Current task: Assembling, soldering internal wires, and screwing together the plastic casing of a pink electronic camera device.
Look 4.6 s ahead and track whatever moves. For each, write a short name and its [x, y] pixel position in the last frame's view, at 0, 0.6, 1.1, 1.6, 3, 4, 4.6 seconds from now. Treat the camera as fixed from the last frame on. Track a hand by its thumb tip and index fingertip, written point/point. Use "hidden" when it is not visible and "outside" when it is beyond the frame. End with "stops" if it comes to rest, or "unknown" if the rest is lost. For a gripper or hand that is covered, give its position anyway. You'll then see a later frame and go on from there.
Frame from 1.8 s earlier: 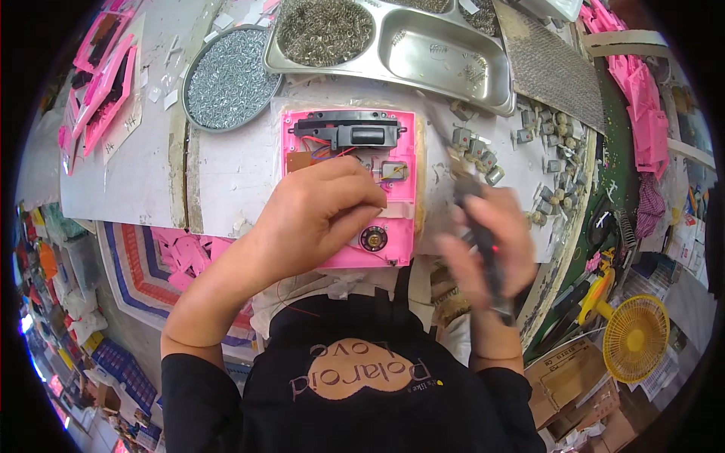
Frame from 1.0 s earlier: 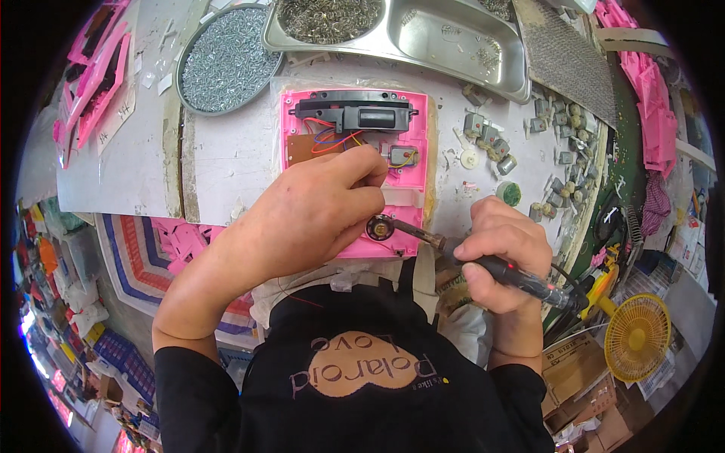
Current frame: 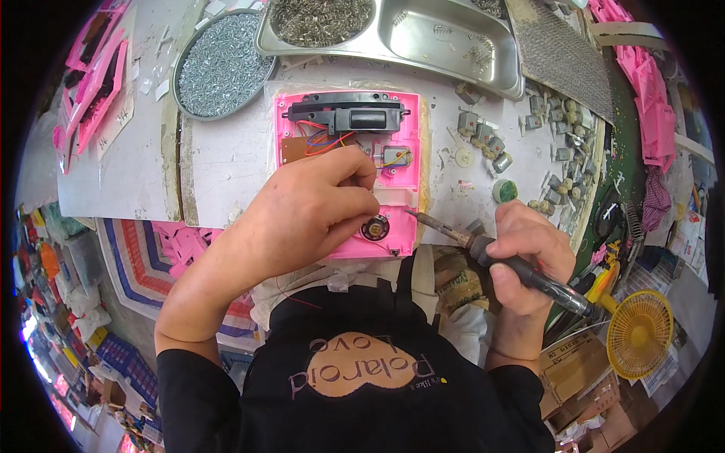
black soldering iron: [502, 260] [491, 268] [490, 259] [514, 269] [635, 254] [536, 288] [472, 279]
left hand: [360, 219]/[369, 210] [353, 230]/[368, 215] [351, 231]/[370, 214] [349, 230]/[366, 212] [350, 221]/[366, 206] [356, 218]/[359, 212] [355, 224]/[357, 215]
right hand: [489, 267]/[494, 247] [463, 268]/[465, 252] [455, 259]/[460, 241] [503, 274]/[510, 250] [451, 233]/[459, 227] [549, 310]/[555, 290] [456, 286]/[464, 270]

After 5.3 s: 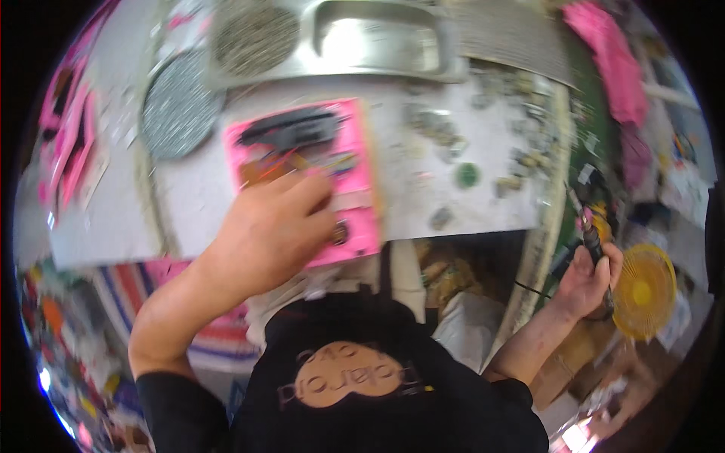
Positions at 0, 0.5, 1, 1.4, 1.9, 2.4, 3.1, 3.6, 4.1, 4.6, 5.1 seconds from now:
black soldering iron: [592, 242] [622, 213] [616, 186] stops
left hand: [316, 233]/[313, 225] [311, 232]/[312, 224] [320, 230]/[327, 219] [312, 228]/[323, 212] [303, 233]/[325, 213] [326, 202]/[333, 165] [330, 201]/[337, 164] [339, 215]/[351, 170] [337, 205]/[349, 167] [319, 188]/[330, 166] [329, 169]/[336, 149]
right hand: [602, 262]/[599, 250] [631, 221]/[628, 219] [372, 252]/[383, 237] [347, 240]/[361, 235] [351, 237]/[363, 230] [358, 161]/[375, 159] [375, 157]/[380, 154] [378, 163]/[379, 163] [365, 164]/[383, 158] [371, 157]/[376, 156] [356, 168]/[366, 160]

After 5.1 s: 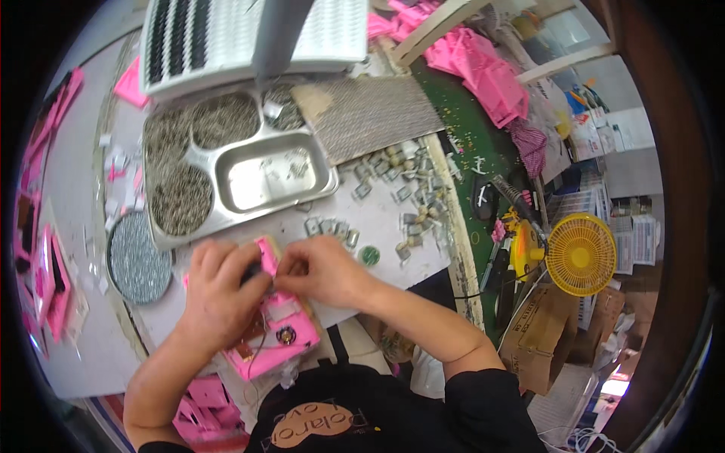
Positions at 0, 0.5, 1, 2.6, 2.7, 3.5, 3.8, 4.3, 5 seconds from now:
pink slotted casing cover: hidden [500, 92] [507, 85] [252, 310] [252, 310] [251, 307] [251, 304] [262, 309] [259, 311]
left hand: [261, 293]/[260, 278] [257, 310]/[260, 288] [250, 293]/[258, 272] [240, 338]/[198, 293] [238, 338]/[197, 294] [234, 340]/[198, 302] [243, 350]/[205, 308] [270, 383]/[222, 324] [269, 384]/[225, 326]
right hand: [280, 284]/[286, 274] [456, 96]/[458, 90] [514, 127]/[545, 117] [296, 311]/[288, 282] [295, 312]/[285, 283] [290, 325]/[271, 295] [294, 321]/[270, 292] [312, 323]/[283, 297] [298, 351]/[259, 332]

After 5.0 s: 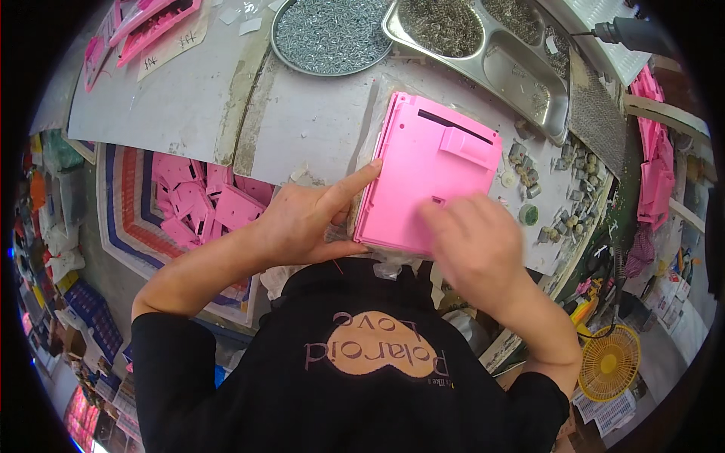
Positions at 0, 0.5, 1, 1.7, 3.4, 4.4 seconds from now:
left hand: [354, 250]/[376, 161] [362, 243]/[368, 162] [362, 240]/[384, 160] [363, 204]/[363, 134] [363, 203]/[382, 141] [319, 29]/[313, 27]
right hand: [428, 242]/[423, 195] [388, 243]/[372, 220] [382, 243]/[372, 217] [433, 219]/[483, 170] [433, 242]/[479, 184] [387, 52]/[384, 37]

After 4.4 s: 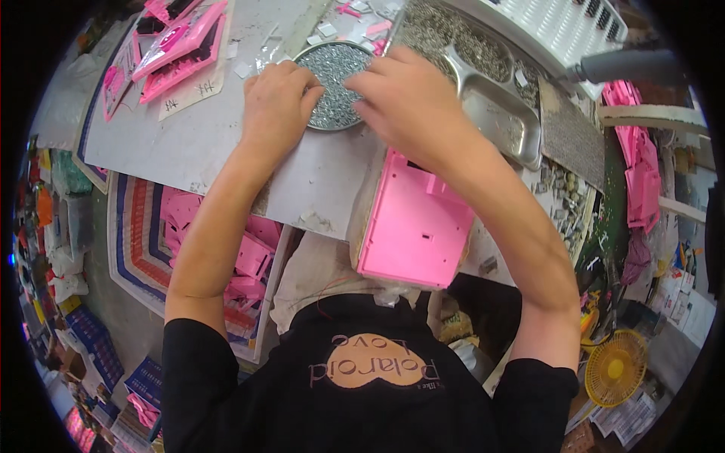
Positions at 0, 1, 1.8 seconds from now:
left hand: [313, 89]/[307, 87] [363, 174]/[356, 177] [388, 180]/[362, 171]
right hand: [369, 108]/[365, 95] [473, 176]/[469, 173] [339, 82]/[343, 79]

